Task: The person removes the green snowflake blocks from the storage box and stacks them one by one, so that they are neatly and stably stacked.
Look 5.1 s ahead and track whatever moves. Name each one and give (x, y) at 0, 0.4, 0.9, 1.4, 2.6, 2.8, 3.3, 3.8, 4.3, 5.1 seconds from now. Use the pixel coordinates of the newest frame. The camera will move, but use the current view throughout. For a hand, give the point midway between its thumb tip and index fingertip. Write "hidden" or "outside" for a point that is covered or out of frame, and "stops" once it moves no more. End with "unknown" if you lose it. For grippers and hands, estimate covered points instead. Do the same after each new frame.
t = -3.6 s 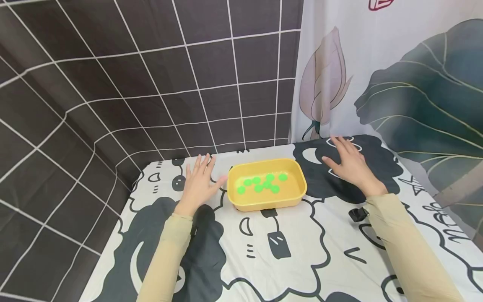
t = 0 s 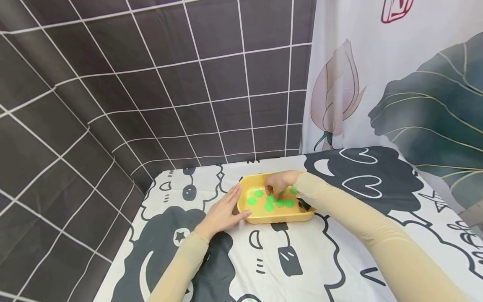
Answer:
green snowflake block: (270, 199) (270, 199) (269, 197) (266, 189) (301, 161) (311, 162) (331, 167) (336, 176) stops
right hand: (277, 198) (276, 200) (275, 196) (272, 187) (308, 158) (317, 158) (338, 165) (343, 173) stops

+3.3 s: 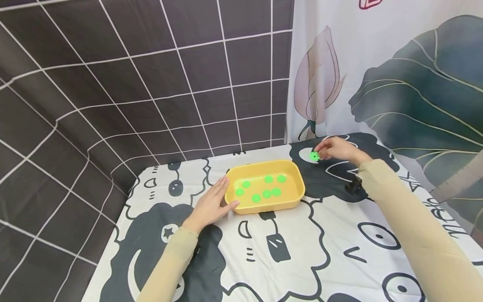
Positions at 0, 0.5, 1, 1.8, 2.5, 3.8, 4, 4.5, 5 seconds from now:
green snowflake block: (315, 156) (319, 164) stops
right hand: (322, 153) (326, 161) (326, 163) (328, 164) (321, 157) (269, 168) (269, 173) (269, 188) (270, 196)

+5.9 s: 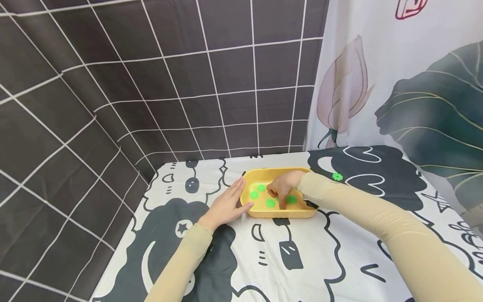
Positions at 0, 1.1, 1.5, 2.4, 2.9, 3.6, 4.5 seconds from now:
green snowflake block: (270, 203) (270, 198) (269, 196) (269, 169) (288, 154) (315, 148) (334, 164)
right hand: (284, 204) (277, 200) (277, 195) (276, 167) (296, 152) (323, 146) (344, 163)

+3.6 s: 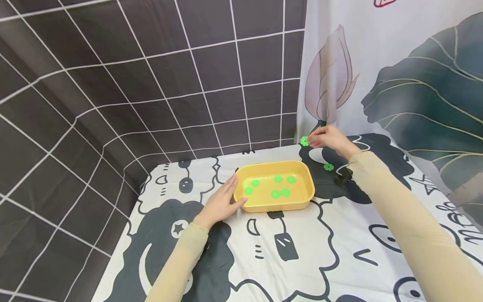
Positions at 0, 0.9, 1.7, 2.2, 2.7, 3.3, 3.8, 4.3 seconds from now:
green snowflake block: (304, 141) (324, 155) (328, 165) stops
right hand: (312, 138) (334, 154) (335, 163) stops

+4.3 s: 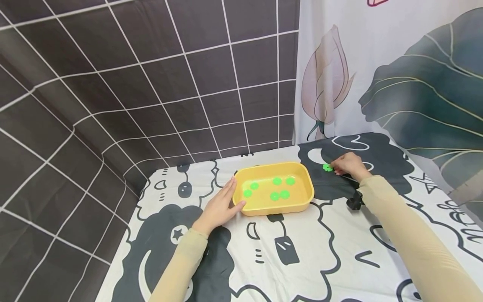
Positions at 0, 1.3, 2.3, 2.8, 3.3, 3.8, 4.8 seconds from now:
right hand: (335, 167) (336, 167) (336, 166) (323, 157) (300, 153) (282, 162) (277, 188)

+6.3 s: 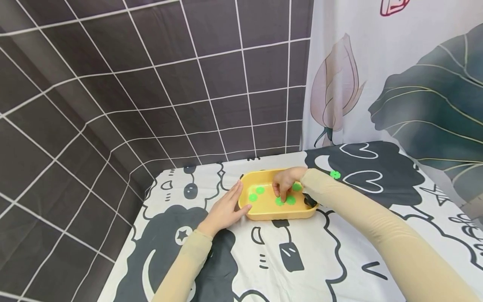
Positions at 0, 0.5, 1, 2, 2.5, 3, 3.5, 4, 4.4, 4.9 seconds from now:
green snowflake block: (279, 200) (279, 200) (277, 199) (284, 170) (299, 160) (317, 158) (332, 163) (334, 169) (334, 172) (335, 172)
right hand: (285, 200) (284, 198) (282, 195) (290, 168) (305, 158) (323, 156) (337, 161) (342, 166) (342, 170) (342, 172)

